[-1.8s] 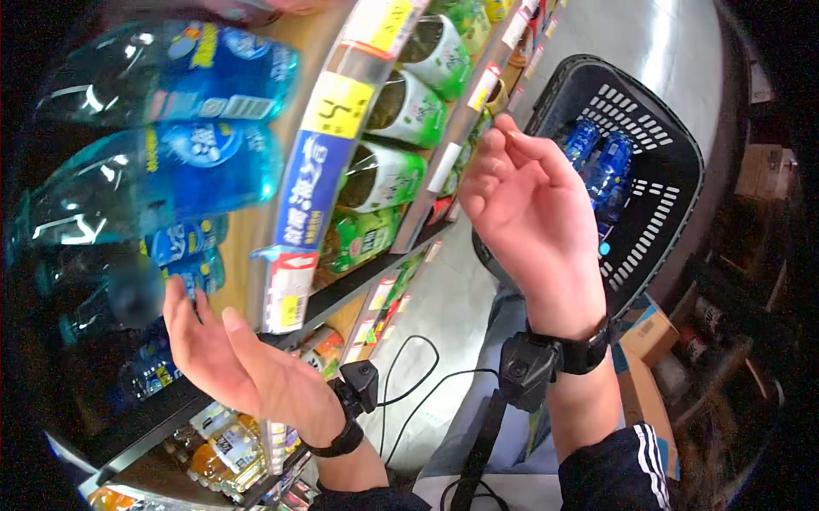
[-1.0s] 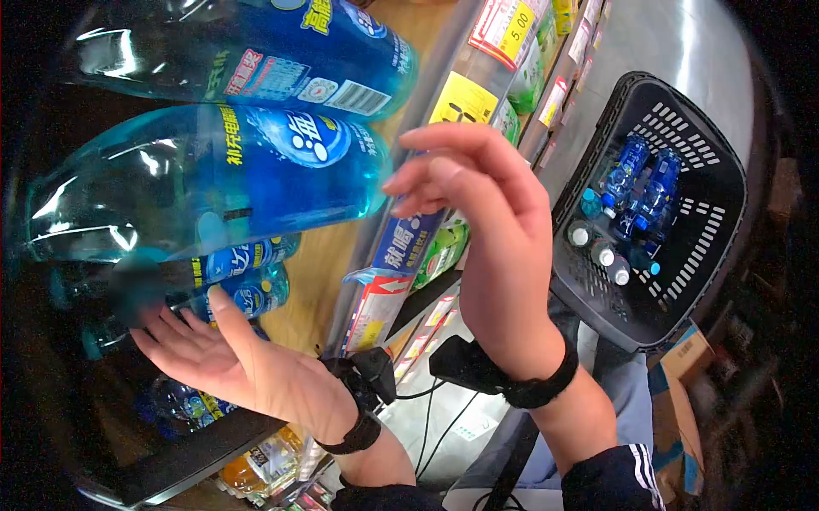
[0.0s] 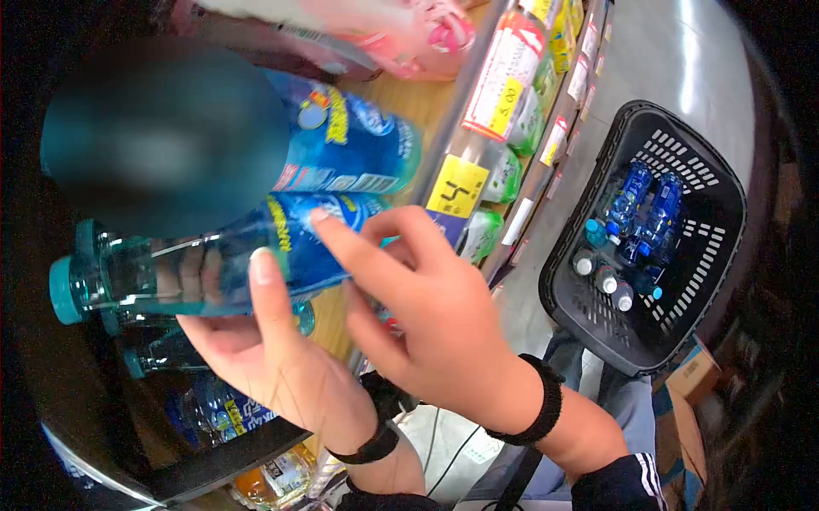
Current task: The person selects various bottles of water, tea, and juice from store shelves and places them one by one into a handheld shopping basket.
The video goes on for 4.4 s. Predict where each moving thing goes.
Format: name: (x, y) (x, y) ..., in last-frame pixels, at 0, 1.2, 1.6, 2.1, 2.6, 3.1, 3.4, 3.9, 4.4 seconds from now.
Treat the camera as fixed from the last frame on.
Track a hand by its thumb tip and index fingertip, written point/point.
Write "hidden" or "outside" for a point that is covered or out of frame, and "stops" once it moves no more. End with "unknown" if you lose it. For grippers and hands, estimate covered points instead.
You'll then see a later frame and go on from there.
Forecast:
teal drink bottle with blue label: (230, 259) (658, 261) (629, 260) (630, 253) (631, 259) stops
teal drink bottle with blue label: (288, 134) (288, 134) (288, 134) (288, 134) (288, 134) (288, 134) (288, 134) (238, 181) (676, 252)
left hand: (246, 260)/(199, 247) (672, 271)/(678, 246) (643, 266)/(646, 242) (637, 265)/(640, 242) (629, 272)/(628, 260) (590, 284)/(595, 267) (282, 271)/(171, 256) (231, 185)/(175, 172) (739, 243)/(700, 184)
right hand: (360, 294)/(328, 220) (672, 249)/(659, 251) (629, 265)/(627, 252) (637, 251)/(629, 251) (651, 270)/(657, 269) (598, 242)/(588, 237) (428, 251)/(408, 165) (337, 202)/(340, 93) (751, 327)/(705, 189)

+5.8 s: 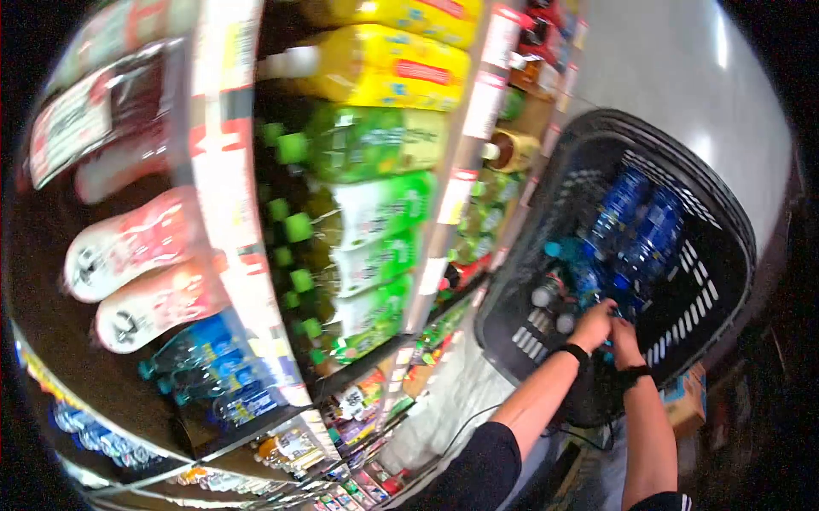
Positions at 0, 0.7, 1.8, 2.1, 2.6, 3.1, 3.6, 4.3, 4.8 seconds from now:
black plastic shopping basket: (614, 262) (614, 262) (614, 262) (614, 262) (614, 262) (614, 262) (618, 264) (648, 198) (681, 147)
pink and white drink bottle: (156, 307) (156, 307) (568, 410) (605, 337) (607, 285) (684, 161) stops
left hand: (609, 315)/(612, 304) (156, 358)/(139, 350) (557, 415)/(585, 399) (602, 346)/(621, 335) (603, 319)/(618, 291) (536, 312)/(528, 283) (497, 339)/(466, 312) (531, 263)/(494, 226) (566, 201)/(546, 158)
right hand: (610, 316)/(604, 322) (234, 398)/(207, 361) (592, 407)/(577, 396) (599, 364)/(610, 344) (607, 322)/(621, 318) (632, 333)/(636, 321) (649, 362)/(649, 348) (709, 292)/(715, 287) (750, 226)/(753, 211)

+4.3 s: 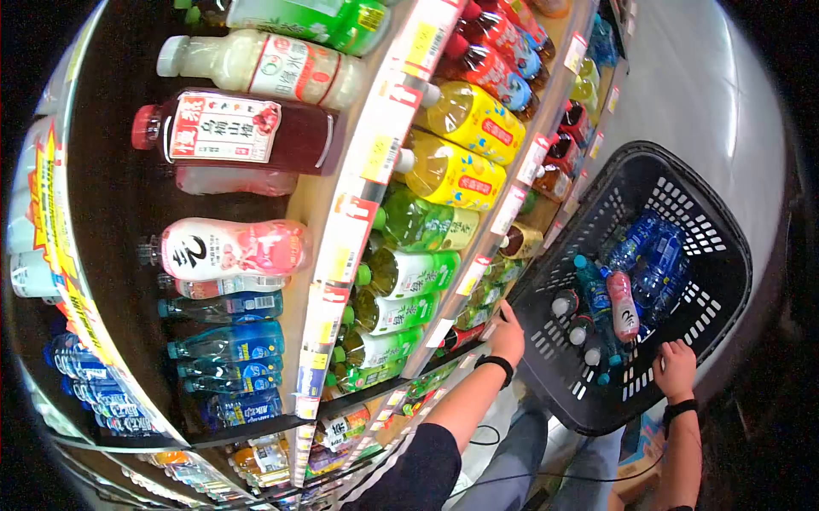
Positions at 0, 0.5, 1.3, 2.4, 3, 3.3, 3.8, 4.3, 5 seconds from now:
black plastic shopping basket: (624, 287) (659, 244) (667, 241) stops
dark red plum juice bottle: (241, 133) (241, 133) (241, 133) (245, 147) (469, 169) (636, 276) (697, 247) (722, 223) (698, 269)
left hand: (521, 332)/(497, 300) (555, 288)/(546, 253) (577, 285)/(565, 252) (277, 142)/(228, 151) (400, 275)/(365, 225) (649, 301)/(641, 267) (710, 269)/(710, 226) (726, 245)/(735, 207) (698, 285)/(698, 262)
right hand: (660, 360)/(665, 356) (707, 309)/(711, 297) (710, 296)/(712, 282) (317, 196)/(284, 113) (620, 124)/(492, 87) (664, 277)/(641, 246) (711, 237)/(706, 230) (729, 226)/(734, 215) (692, 283)/(688, 274)

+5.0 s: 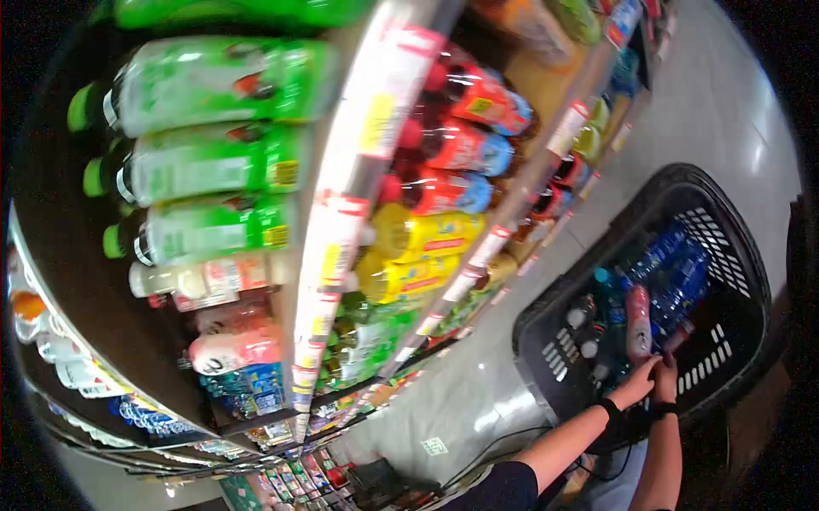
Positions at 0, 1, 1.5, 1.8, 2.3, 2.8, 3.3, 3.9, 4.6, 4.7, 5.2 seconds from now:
cream rice drink bottle: (207, 275) (199, 286) (222, 389) (493, 468) (672, 368) (696, 311) (689, 312) (693, 307) stops
tea bottle with green and white label: (202, 230) (202, 230) (202, 230) (202, 230) (202, 230) (202, 230) (202, 230) (202, 230) (188, 252) (179, 329) (675, 374)
left hand: (650, 379)/(661, 354) (238, 294)/(244, 266) (245, 375)/(222, 350) (486, 439)/(490, 419) (658, 374)/(684, 352) (677, 360)/(682, 335) (640, 348)/(646, 334) (209, 305)/(194, 283) (214, 259)/(185, 252) (211, 304)/(171, 292) (649, 384)/(681, 361)
right hand: (658, 360)/(658, 348) (224, 337)/(208, 295) (243, 437)/(216, 402) (503, 476)/(508, 400) (667, 378)/(685, 357) (682, 343)/(693, 327) (661, 355)/(661, 342) (377, 355)/(355, 321) (237, 364)/(182, 279) (231, 411)/(189, 312) (682, 367)/(673, 345)

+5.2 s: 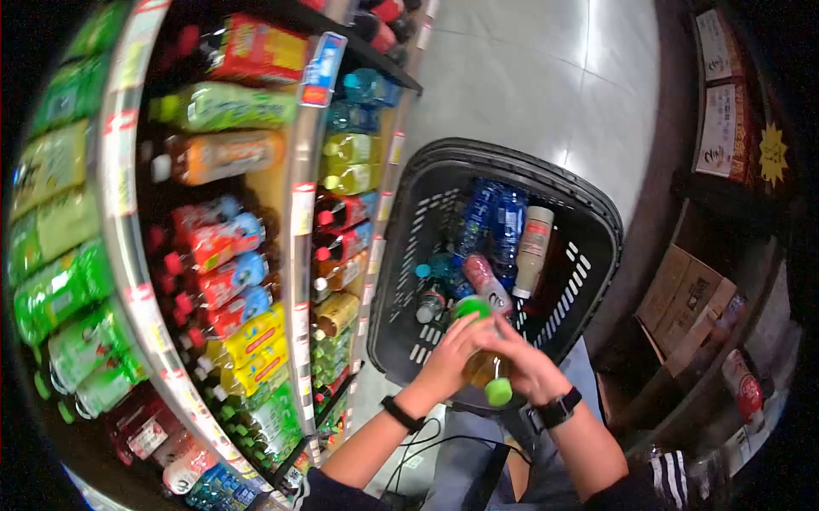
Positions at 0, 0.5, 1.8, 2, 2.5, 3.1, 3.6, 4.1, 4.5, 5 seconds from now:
black plastic shopping basket: (493, 271) (493, 271) (502, 232) (505, 218) (507, 207) (517, 209) stops
tea bottle with green and white label: (482, 347) (488, 206) (472, 163) stops
tea bottle with green and white label: (105, 387) (105, 387) (105, 387) (105, 387) (105, 387) (105, 387) (112, 407) (155, 390) (552, 233) (507, 135)
left hand: (475, 360)/(489, 331) (475, 211)/(477, 205) (477, 363)/(463, 341) (486, 357)/(471, 330) (476, 331)/(471, 314) (126, 408)/(112, 418) (146, 391)/(143, 388) (181, 388)/(151, 376) (534, 261)/(536, 212) (500, 152)/(494, 152)
right hand: (480, 343)/(487, 315) (481, 203)/(489, 184) (570, 341)/(559, 329) (586, 322)/(578, 313) (562, 323)/(553, 301) (146, 392)/(123, 378) (120, 416)/(101, 390) (176, 434)/(167, 355) (549, 245)/(555, 225) (508, 158)/(513, 132)

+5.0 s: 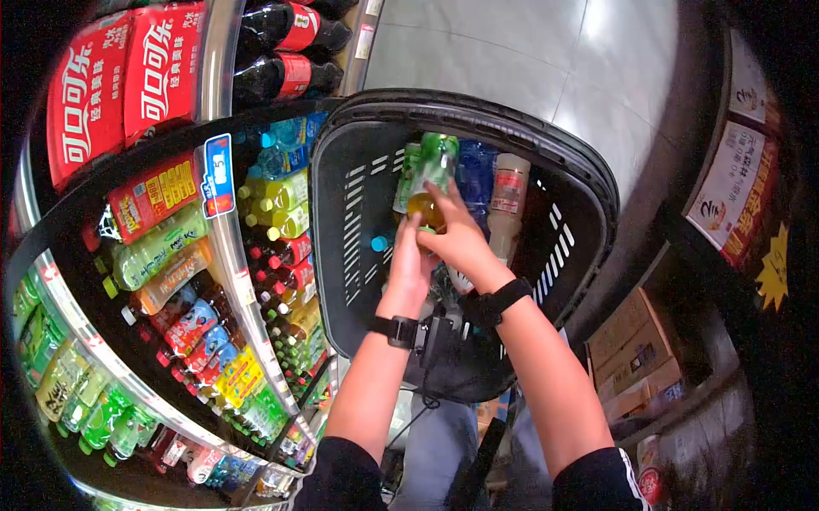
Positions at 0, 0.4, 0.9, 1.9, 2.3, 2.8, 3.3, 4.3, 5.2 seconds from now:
tea bottle with green and white label: (125, 434) (125, 434) (125, 434) (139, 464) (171, 476) (457, 323) (464, 192) (371, 274) (371, 274)
bright green lime drink bottle: (100, 419) (100, 419) (100, 419) (100, 419) (100, 419) (100, 419) (100, 419) (100, 419) (142, 470)
left hand: (417, 219)/(418, 206) (436, 233)/(433, 216) (386, 275)/(388, 257) (152, 442)/(143, 436) (183, 457)/(165, 463) (433, 316)/(447, 281) (456, 225)/(447, 209) (207, 438)/(199, 427) (143, 453)/(131, 449)
right hand: (422, 233)/(440, 185) (432, 247)/(437, 222) (433, 255)/(425, 246) (153, 466)/(126, 454) (194, 482)/(169, 434) (441, 328)/(460, 291) (456, 248)/(465, 207) (231, 378)/(217, 362) (164, 490)/(138, 461)

